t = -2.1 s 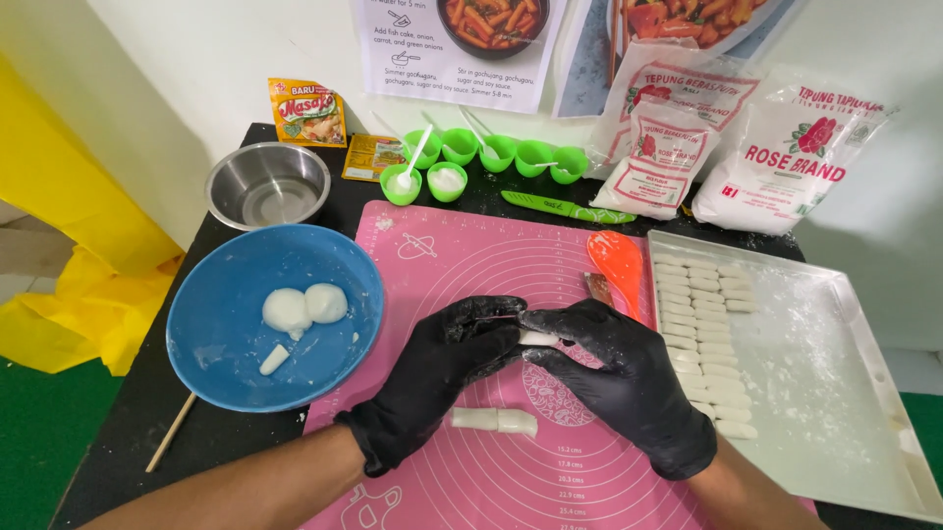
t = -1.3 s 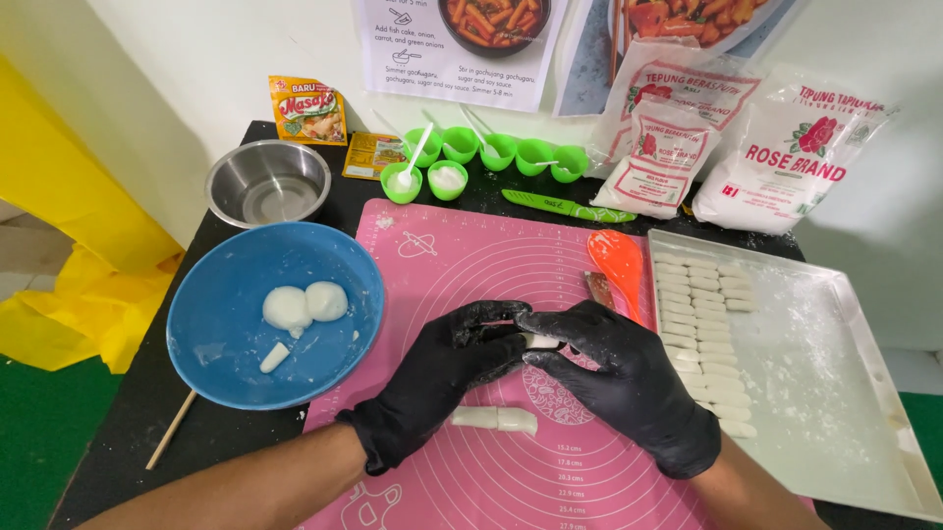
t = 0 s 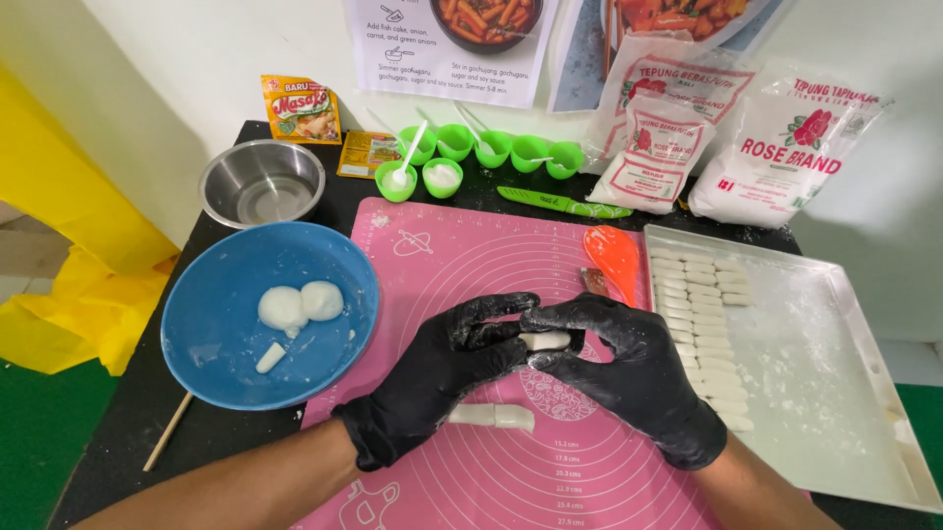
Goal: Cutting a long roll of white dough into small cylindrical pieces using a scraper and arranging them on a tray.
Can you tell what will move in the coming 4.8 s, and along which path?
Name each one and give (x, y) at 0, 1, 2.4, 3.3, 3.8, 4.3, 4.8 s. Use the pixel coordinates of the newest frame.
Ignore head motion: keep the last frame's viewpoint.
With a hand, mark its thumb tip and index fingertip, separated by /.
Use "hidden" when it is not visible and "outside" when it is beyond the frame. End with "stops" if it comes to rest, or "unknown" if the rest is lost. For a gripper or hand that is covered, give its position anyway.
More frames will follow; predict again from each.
small white dough piece: (545, 340) (550, 347) (525, 332) (508, 321) (507, 321) (525, 334) (530, 330)
left hand: (530, 348)/(542, 309) (534, 359)/(549, 317) (514, 333)/(522, 302) (516, 341)/(523, 316) (514, 340)/(522, 316) (488, 305)/(518, 273) (486, 306)/(503, 268)
right hand: (534, 361)/(538, 317) (542, 363)/(550, 323) (528, 345)/(527, 314) (546, 329)/(542, 303) (548, 329)/(541, 301) (522, 358)/(523, 300) (530, 343)/(519, 314)

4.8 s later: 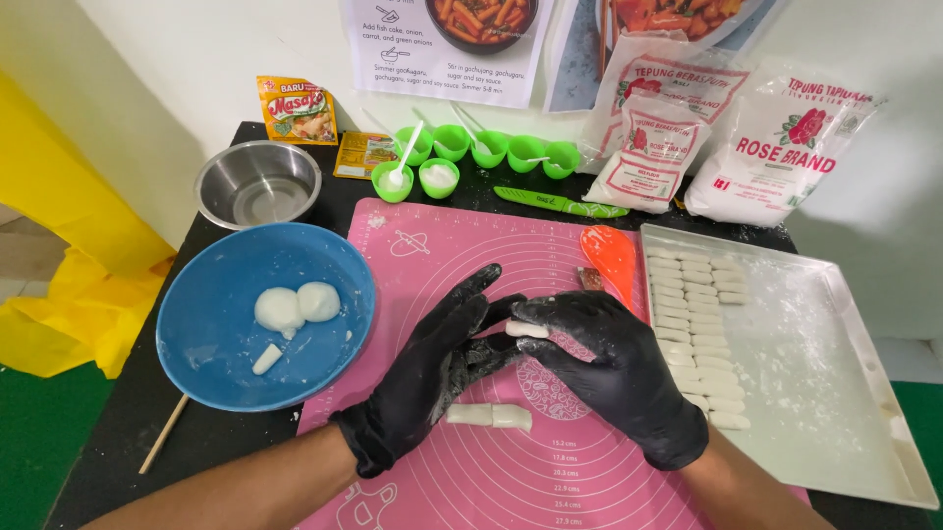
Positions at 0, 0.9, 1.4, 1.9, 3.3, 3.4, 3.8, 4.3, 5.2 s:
small white dough piece: (528, 330) (765, 265) (748, 310) (743, 311) (738, 313) stops
metal scraper with wooden handle: (592, 283) (592, 283) (592, 283) (592, 283) (592, 283) (592, 283) (592, 283) (592, 283) (580, 351)
left hand: (483, 305)/(500, 268) (482, 314)/(501, 280) (478, 315)/(498, 284) (476, 313)/(498, 284) (476, 313)/(498, 286) (475, 313)/(500, 286) (476, 314)/(500, 286) (475, 313)/(500, 288) (469, 291)/(486, 257)
right hand: (527, 343)/(516, 314) (756, 282)/(754, 243) (742, 330)/(735, 303) (738, 330)/(731, 302) (761, 326)/(747, 298) (761, 318)/(752, 292) (754, 320)/(751, 295) (760, 304)/(756, 289) (599, 363)/(610, 317)

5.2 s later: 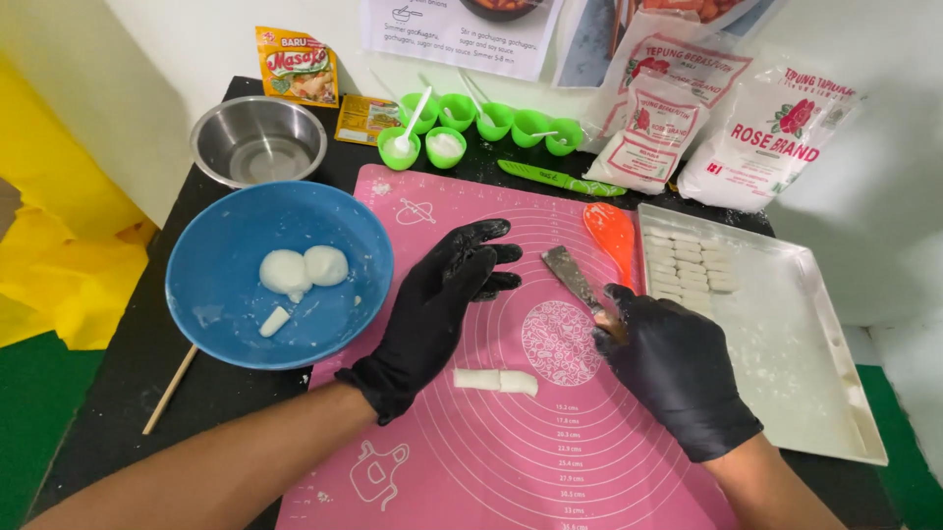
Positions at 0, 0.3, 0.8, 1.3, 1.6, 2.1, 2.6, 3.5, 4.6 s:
metal scraper with wooden handle: (598, 311) (588, 278) (563, 265) (581, 245) (561, 261) (532, 286) (547, 282) (537, 296) (532, 305)
left hand: (491, 252)/(504, 220) (488, 263)/(487, 219) (538, 343)/(534, 309) (503, 301)/(516, 283) (508, 311)/(518, 290) (520, 330)/(538, 288) (517, 329)/(534, 294) (516, 326)/(527, 300) (514, 328)/(518, 302)
right hand: (601, 330)/(611, 287) (610, 291)/(593, 267) (560, 276)/(554, 239) (565, 264)/(573, 246) (545, 281)/(545, 256) (528, 315)/(522, 281) (539, 309)/(534, 280) (540, 325)/(527, 295) (530, 334)/(520, 312)

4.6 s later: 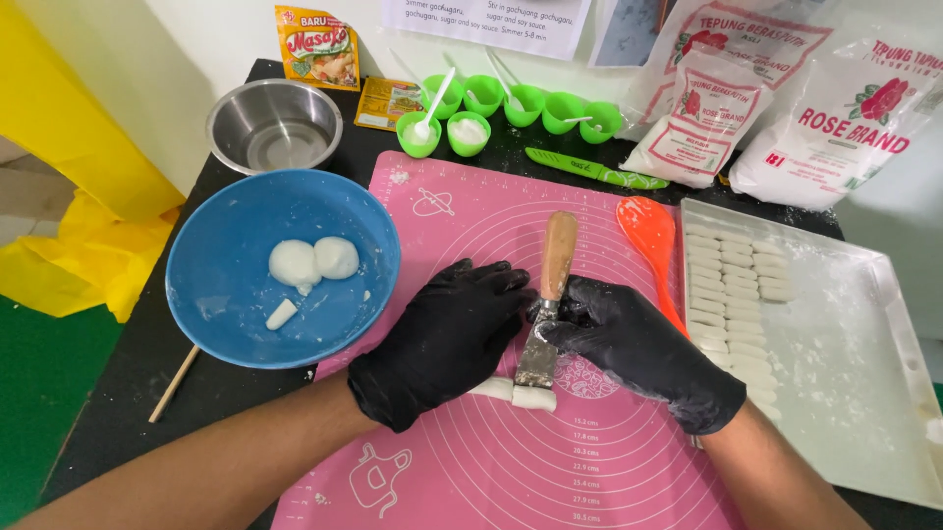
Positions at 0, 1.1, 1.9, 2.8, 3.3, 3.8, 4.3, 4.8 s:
small white dough piece: (535, 399) (535, 399) (535, 399) (535, 399) (535, 399) (535, 399) (537, 408) (537, 424)
metal scraper with wooden handle: (548, 306) (571, 357) (556, 377) (578, 334) (567, 289) (555, 309) (550, 319) (544, 333)
left hand: (530, 328)/(536, 300) (530, 333)/(531, 312) (523, 331)/(533, 312) (522, 329)/(526, 323) (530, 330)/(531, 302) (535, 335)/(534, 321) (532, 338)/(535, 315) (531, 338)/(532, 314)
right hand: (547, 336)/(538, 311) (531, 386)/(526, 370) (522, 413)/(521, 401) (548, 360)/(544, 348) (553, 310)/(556, 305) (535, 332)/(540, 328) (535, 343)/(537, 337) (530, 363)/(527, 354)

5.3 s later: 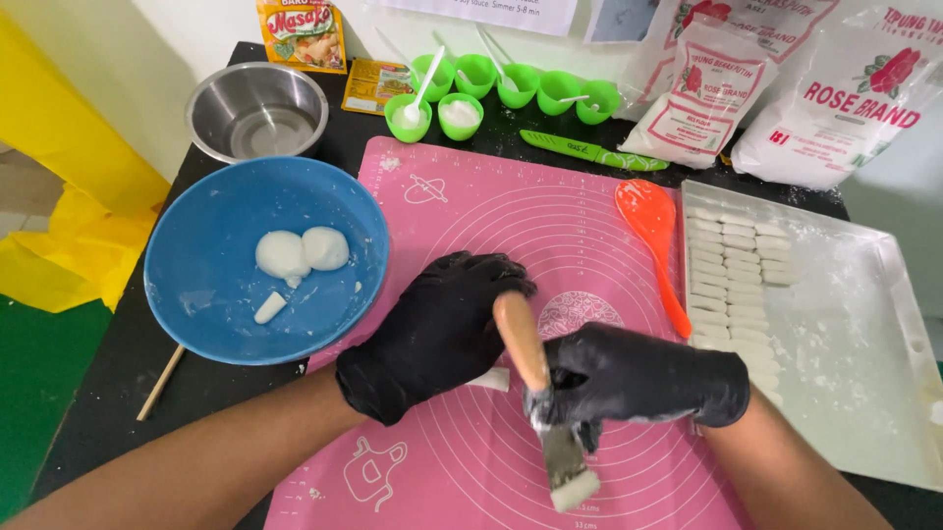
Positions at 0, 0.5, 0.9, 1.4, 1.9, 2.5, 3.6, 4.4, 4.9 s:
small white dough piece: (575, 490) (541, 320) (524, 290) (525, 288) (518, 292) (519, 268) (526, 280) (547, 282) (554, 288)
metal scraper with wooden handle: (541, 397) (617, 230) (609, 256) (618, 272) (650, 261) (627, 250) (626, 225) stops
left hand: (497, 323)/(535, 294) (544, 304)/(549, 284) (548, 318)/(550, 295) (554, 295)/(557, 289) (542, 296)/(548, 293) (513, 259)/(529, 249) (514, 282)/(514, 195) (517, 277)/(542, 215) (518, 274)/(542, 221)
right hand: (540, 420)/(536, 418) (594, 234)/(596, 236) (578, 269)/(596, 246) (572, 285)/(597, 256) (601, 265)/(622, 236) (614, 257)/(638, 227) (535, 293)/(528, 255) (540, 301)/(547, 249) (536, 305)/(540, 262)

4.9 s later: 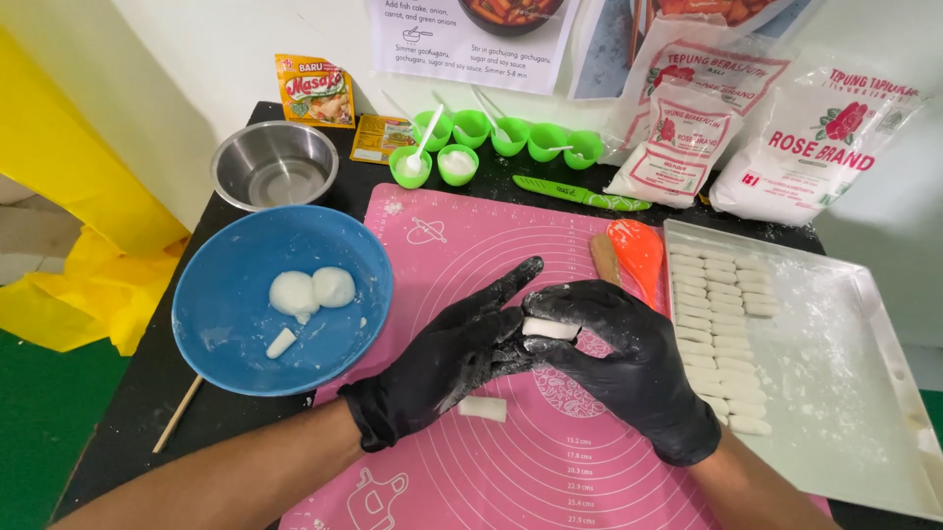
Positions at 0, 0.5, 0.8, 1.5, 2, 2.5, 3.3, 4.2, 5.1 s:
small white dough piece: (551, 328) (557, 333) (547, 325) (526, 323) (518, 310) (514, 307) (543, 329) (557, 338) (530, 308)
left hand: (517, 315)/(539, 265) (544, 327)/(540, 284) (526, 325)/(536, 261) (529, 331)/(538, 285) (535, 323)/(544, 298) (529, 317)/(536, 296) (524, 320)/(543, 275) (534, 329)/(551, 277) (525, 315)/(520, 262)
right hand: (535, 343)/(538, 303) (529, 349)/(538, 308) (529, 348)/(535, 297) (537, 340)/(537, 301) (547, 319)/(554, 287) (558, 312)/(555, 291) (533, 342)/(539, 301) (534, 347)/(538, 310) (546, 321)/(548, 288)

